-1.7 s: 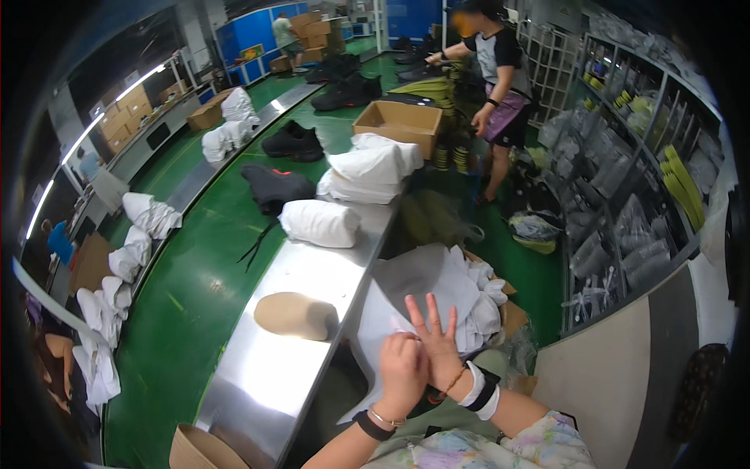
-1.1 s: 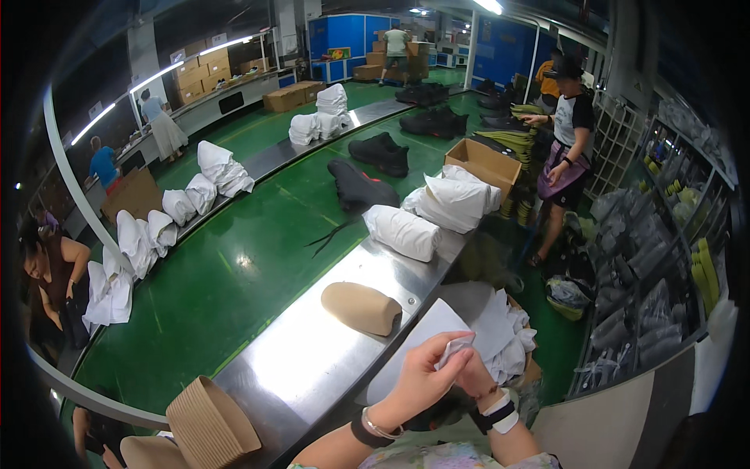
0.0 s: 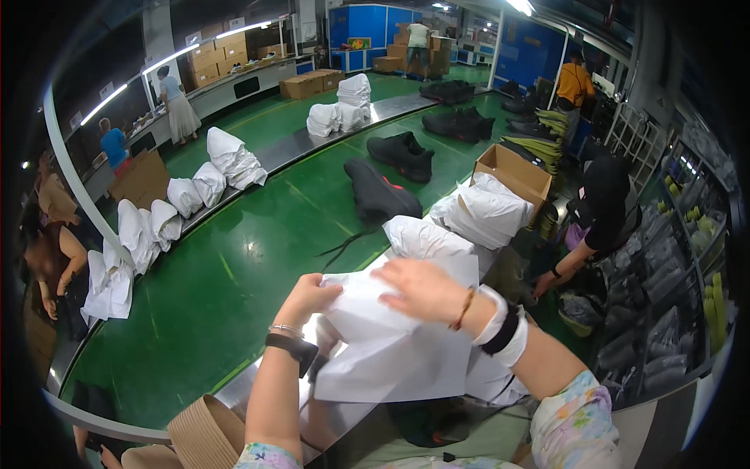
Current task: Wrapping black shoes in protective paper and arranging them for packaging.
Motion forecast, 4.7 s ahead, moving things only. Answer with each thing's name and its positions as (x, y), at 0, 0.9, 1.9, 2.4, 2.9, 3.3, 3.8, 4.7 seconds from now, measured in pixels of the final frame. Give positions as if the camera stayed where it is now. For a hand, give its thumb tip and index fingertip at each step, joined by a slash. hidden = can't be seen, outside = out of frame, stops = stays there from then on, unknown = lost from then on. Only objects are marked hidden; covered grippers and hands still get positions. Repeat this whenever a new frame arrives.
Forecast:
white wrapping paper sheet: (393, 334) (406, 344) (398, 350) (387, 302) (368, 309) (364, 317) (357, 323) (452, 201)
left hand: (341, 287)/(336, 290) (379, 328)/(368, 326) (374, 348)/(390, 313) (372, 283)/(375, 278) (322, 309)/(365, 285) (328, 321)/(368, 294) (344, 327)/(365, 305) (407, 255)/(384, 242)
right hand: (384, 300)/(375, 278) (389, 329)/(387, 301) (423, 300)/(404, 302) (413, 353)/(417, 323) (412, 347)/(418, 332) (415, 342)/(414, 320) (416, 330)/(391, 328) (465, 233)/(491, 215)

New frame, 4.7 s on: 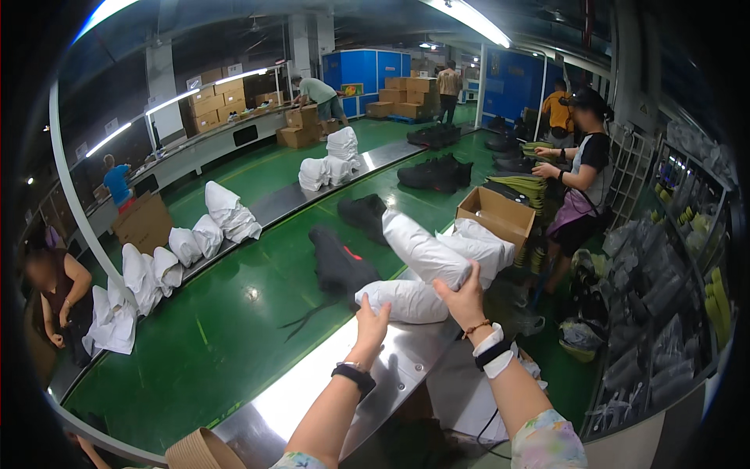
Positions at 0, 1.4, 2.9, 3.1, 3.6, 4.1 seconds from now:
white wrapping paper sheet: (424, 252) (450, 312) (406, 309) stops
white paper-wrapped bundle: (403, 301) (439, 292) stops
black shoe with loose laces: (341, 263) (353, 229) (329, 254) stops
tan cardboard shoe insert: hidden hidden hidden hidden (234, 454) (266, 457)
left hand: (388, 305)/(367, 293) (358, 245)/(345, 233) (424, 371)/(403, 347) (302, 464)/(276, 454) (222, 456)/(203, 436) (227, 457)/(208, 437)
right hand: (438, 282)/(463, 262) (464, 360)/(499, 330) (457, 342)/(457, 329) (363, 427)/(358, 420) (224, 442)/(226, 450) (270, 439)/(266, 444)

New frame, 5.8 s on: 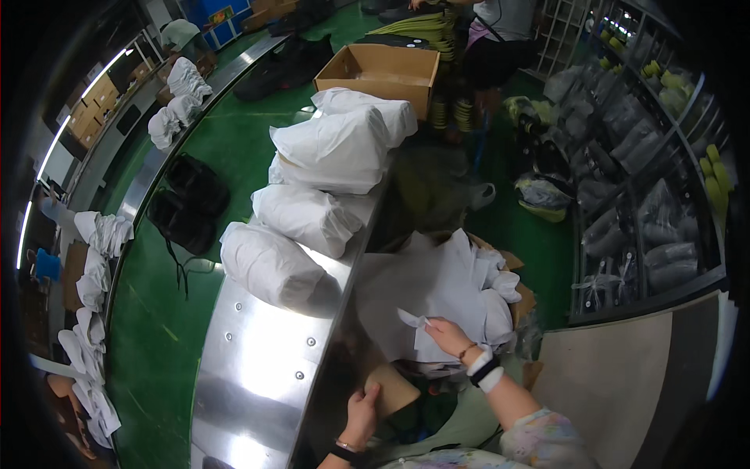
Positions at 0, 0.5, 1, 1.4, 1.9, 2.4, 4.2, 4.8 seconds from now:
white wrapping paper sheet: (404, 299) (405, 333) (413, 393) (407, 404) (382, 390) (400, 406) (418, 403) (378, 394)
left hand: (376, 384)/(378, 383) (397, 362)/(401, 348) (411, 390)/(418, 368) (393, 407)/(402, 383) (393, 401)/(403, 368) (403, 410)/(417, 368) (380, 413)/(412, 366) (350, 401)/(368, 342)
right hand: (424, 330)/(423, 328) (395, 413)/(393, 390) (422, 389)/(415, 347) (411, 411)/(427, 322) (400, 416)/(445, 303) (422, 417)/(537, 329) (438, 463)/(515, 305) (386, 362)/(391, 287)

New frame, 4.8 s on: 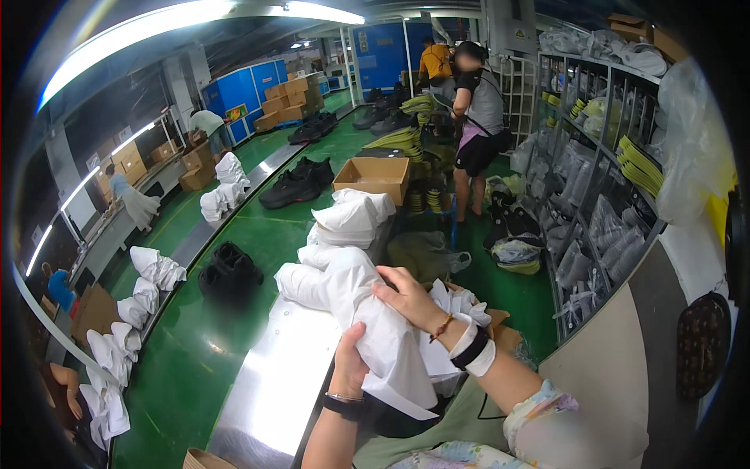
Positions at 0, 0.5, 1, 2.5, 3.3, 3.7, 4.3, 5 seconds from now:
black shoe with loose laces: (223, 285) (223, 285) (223, 285) (223, 285) (223, 285) (223, 285) (223, 285) (215, 323)
white wrapping paper sheet: (377, 328) (345, 297) (334, 300) (313, 307) (322, 312) (331, 318) (284, 313) (287, 310)
left hand: (361, 327)/(372, 309) (355, 297)/(352, 285) (318, 305)/(346, 287) (326, 322)/(322, 303) (292, 313)/(266, 297) (282, 292)/(290, 289) (230, 296)/(249, 303) (221, 333)/(219, 340)
right hand: (377, 287)/(379, 266) (412, 328)/(410, 289) (380, 320)/(365, 316) (375, 306)/(355, 305) (368, 347)/(388, 300) (342, 335)/(367, 288) (282, 318)/(299, 291) (299, 312)/(315, 288)

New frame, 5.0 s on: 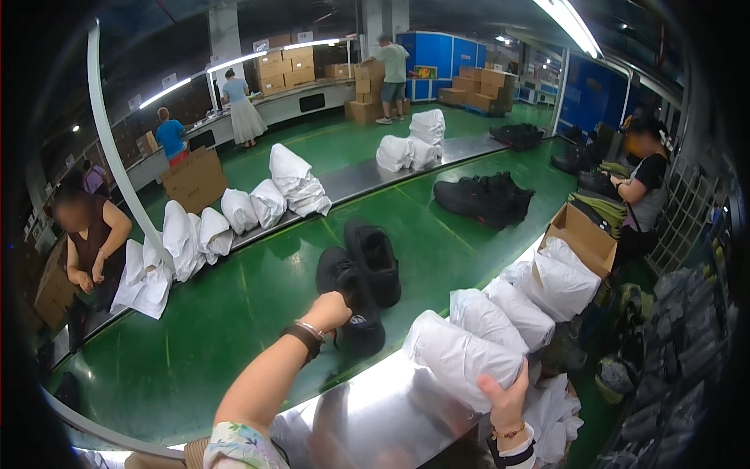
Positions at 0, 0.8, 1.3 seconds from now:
white wrapping paper sheet: (464, 359) (464, 374) (426, 370)
left hand: (345, 309)/(335, 314) (336, 241)/(334, 251) (330, 260)/(328, 262)
right hand: (485, 377)/(508, 351) (483, 389)/(500, 368) (447, 386)/(470, 362)

